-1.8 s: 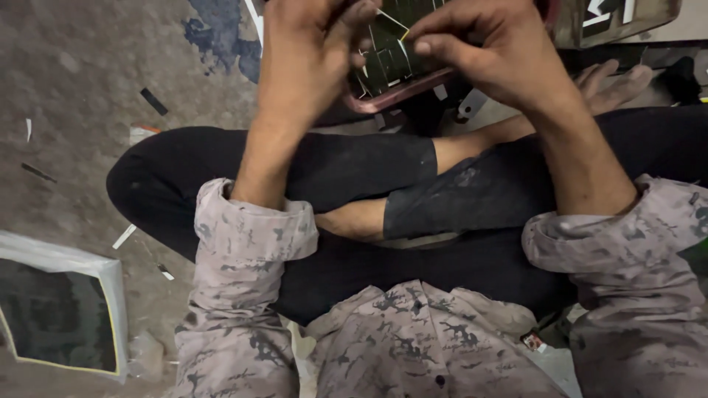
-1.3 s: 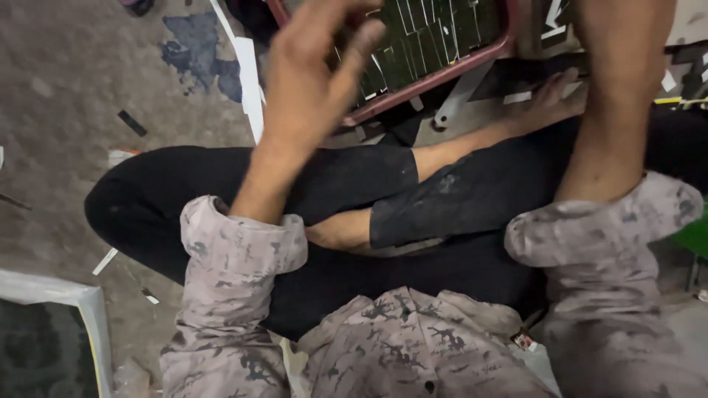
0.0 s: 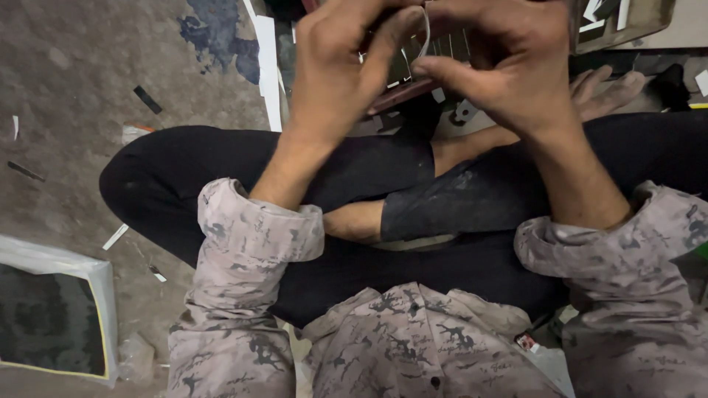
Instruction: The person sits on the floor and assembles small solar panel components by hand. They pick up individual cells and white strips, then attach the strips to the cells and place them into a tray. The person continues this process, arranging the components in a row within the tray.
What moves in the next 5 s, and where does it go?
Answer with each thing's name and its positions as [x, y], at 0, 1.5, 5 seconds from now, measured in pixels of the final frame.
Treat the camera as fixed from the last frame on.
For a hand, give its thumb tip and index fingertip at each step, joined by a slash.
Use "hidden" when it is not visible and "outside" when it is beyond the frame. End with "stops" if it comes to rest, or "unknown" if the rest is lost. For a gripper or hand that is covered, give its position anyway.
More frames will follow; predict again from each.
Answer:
left hand: [415, 18]/[414, 1] [310, 10]/[305, 5] outside
right hand: [421, 57]/[427, 14] outside/[506, 26] outside

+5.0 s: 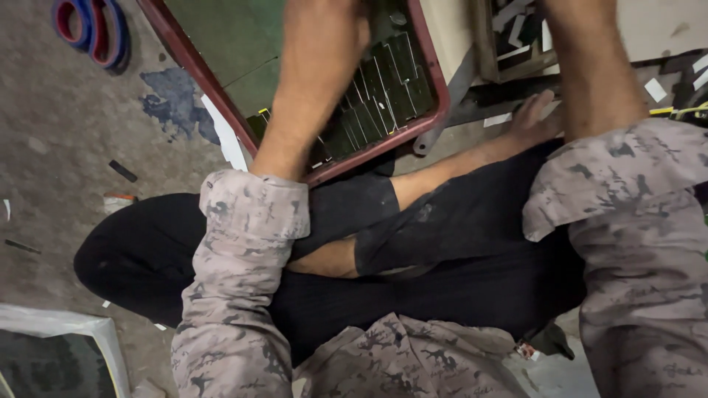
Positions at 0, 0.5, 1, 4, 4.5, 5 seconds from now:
left hand: [363, 8]/outside [387, 18]/[377, 2] [377, 3]/outside [403, 56]/[399, 54] [373, 48]/[379, 56] [372, 44]/[381, 54]

